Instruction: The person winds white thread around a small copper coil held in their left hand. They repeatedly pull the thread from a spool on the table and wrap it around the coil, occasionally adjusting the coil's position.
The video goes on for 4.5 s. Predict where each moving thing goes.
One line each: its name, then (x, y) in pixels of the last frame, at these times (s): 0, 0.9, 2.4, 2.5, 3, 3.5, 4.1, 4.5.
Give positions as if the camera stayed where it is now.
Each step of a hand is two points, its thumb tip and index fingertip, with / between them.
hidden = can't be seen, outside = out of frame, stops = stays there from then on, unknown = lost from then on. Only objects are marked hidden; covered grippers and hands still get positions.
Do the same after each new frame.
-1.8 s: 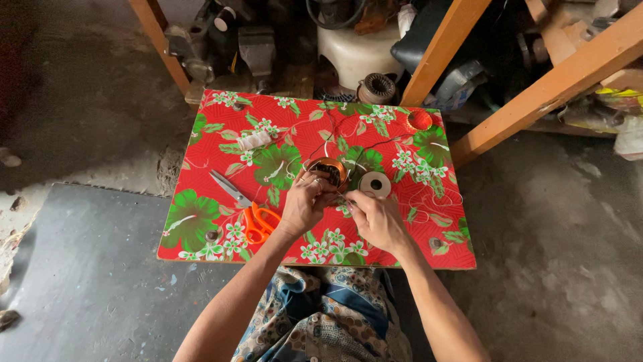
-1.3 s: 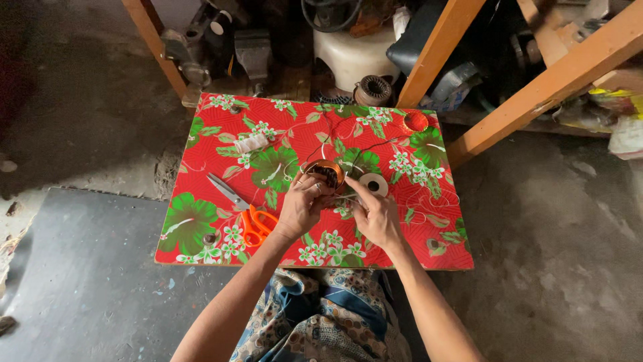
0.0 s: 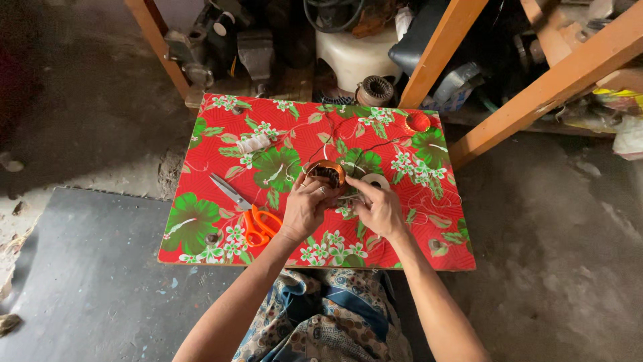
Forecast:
white thread: (346, 198) (344, 197) (344, 195) (343, 197) (339, 197) (347, 206) (338, 179) (345, 197)
right hand: (359, 203)/(350, 178) (353, 196)/(337, 175) (353, 197)/(361, 195) (350, 201)/(359, 199) (346, 200)/(355, 202) (354, 214)/(356, 213) (344, 170)/(344, 175) (362, 196)/(364, 200)

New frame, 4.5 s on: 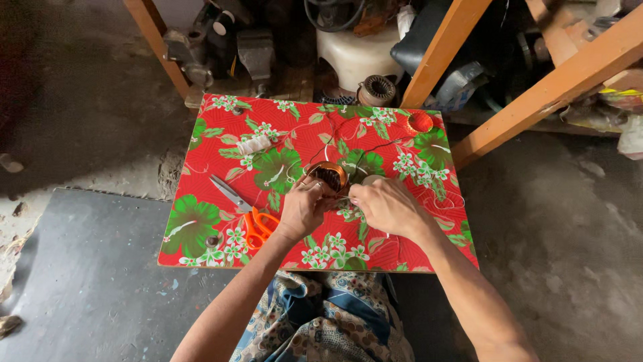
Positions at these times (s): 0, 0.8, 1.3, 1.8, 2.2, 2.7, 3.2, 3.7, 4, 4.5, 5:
white thread: (346, 198) (348, 207) (343, 177) (339, 188) (394, 223) (396, 207) (420, 181) (405, 191) (386, 193) (404, 187) (372, 188)
right hand: (362, 198)/(364, 201) (365, 216)/(354, 210) (347, 167)/(350, 168) (345, 182)/(348, 185) (303, 285)/(315, 259) (414, 188)/(412, 182) (448, 171)/(451, 173) (413, 185)/(418, 185) (390, 176)/(392, 178) (419, 178)/(423, 176) (375, 175)/(382, 176)

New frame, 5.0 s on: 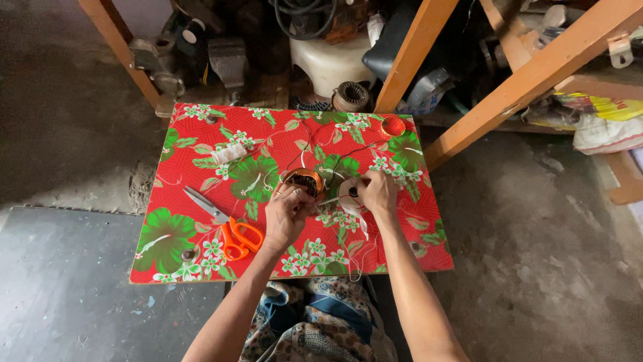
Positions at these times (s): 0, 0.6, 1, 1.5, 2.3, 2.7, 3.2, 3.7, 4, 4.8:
white thread: (351, 191) (332, 212) (320, 208) (319, 207) (320, 193) (315, 192) (315, 192) (312, 197) (315, 204) (313, 208)
left hand: (311, 206)/(308, 201) (312, 205)/(309, 199) (312, 204)/(311, 198) (314, 203)/(311, 198) (302, 183)/(298, 182) (301, 184)/(299, 181) (302, 184)/(299, 184) (303, 191)/(302, 186) (308, 200)/(306, 195) (310, 203)/(306, 198)
right hand: (354, 179)/(360, 179) (340, 210)/(342, 212) (324, 209)/(323, 205) (329, 210)/(327, 206) (329, 198)/(334, 196) (322, 200)/(328, 201) (323, 199)/(327, 199) (321, 204)/(325, 203) (321, 206)/(324, 207) (320, 222)/(318, 205)

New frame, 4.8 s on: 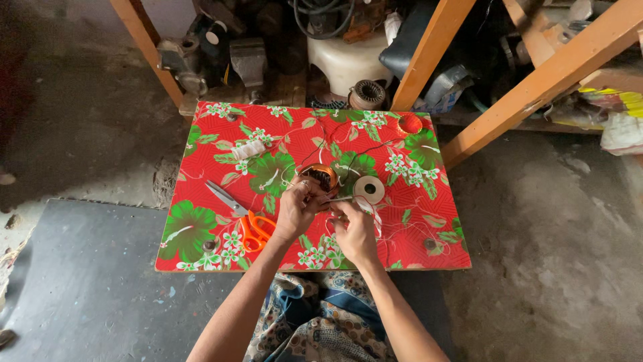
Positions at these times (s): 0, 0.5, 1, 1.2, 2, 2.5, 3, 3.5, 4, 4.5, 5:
white thread: (327, 204) (330, 214) (325, 213) (329, 212) (342, 215) (332, 206) (330, 205) (325, 197) (363, 215) (336, 178) (470, 208)
right hand: (333, 218)/(331, 201) (317, 227)/(333, 220) (325, 219)/(330, 216) (328, 221)/(334, 218) (346, 217)/(347, 219) (341, 210)/(343, 210) (329, 206)/(338, 206) (325, 204)/(324, 186) (329, 209)/(332, 196) (336, 167)/(333, 163) outside

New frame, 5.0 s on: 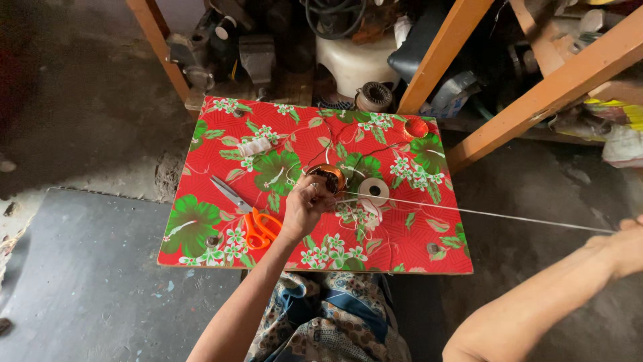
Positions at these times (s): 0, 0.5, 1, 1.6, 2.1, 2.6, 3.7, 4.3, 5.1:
white thread: (472, 212) (351, 200) (349, 201) (339, 200) (331, 207) (334, 216) hidden (389, 229) (408, 234)
right hand: outside (365, 194)/(363, 184) (360, 199)/(357, 190) (348, 204)/(346, 197) (336, 214)/(333, 204) (337, 218)/(330, 205) unknown

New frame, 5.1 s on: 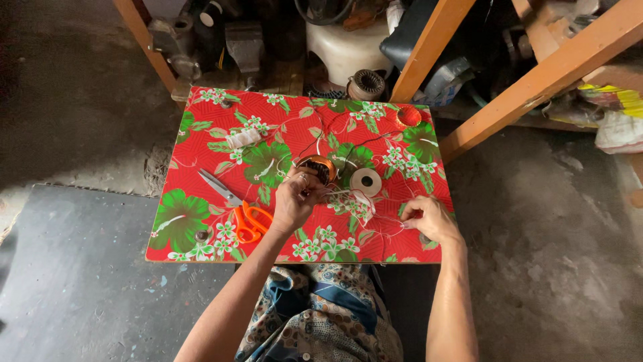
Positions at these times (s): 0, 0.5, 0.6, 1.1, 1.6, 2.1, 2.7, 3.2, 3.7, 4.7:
white thread: (400, 226) (401, 186) (415, 185) (431, 172) (355, 195) (365, 201) (402, 139) (345, 185) (338, 185) (330, 170)
right hand: (406, 226)/(405, 218) (459, 186)/(465, 186) (500, 181)/(507, 185) (525, 93)/(526, 101) (384, 171)/(375, 157) (377, 203)/(377, 201) (448, 114)/(450, 113) (356, 186)/(353, 168) (344, 185)/(349, 186) (334, 171)/(340, 179)

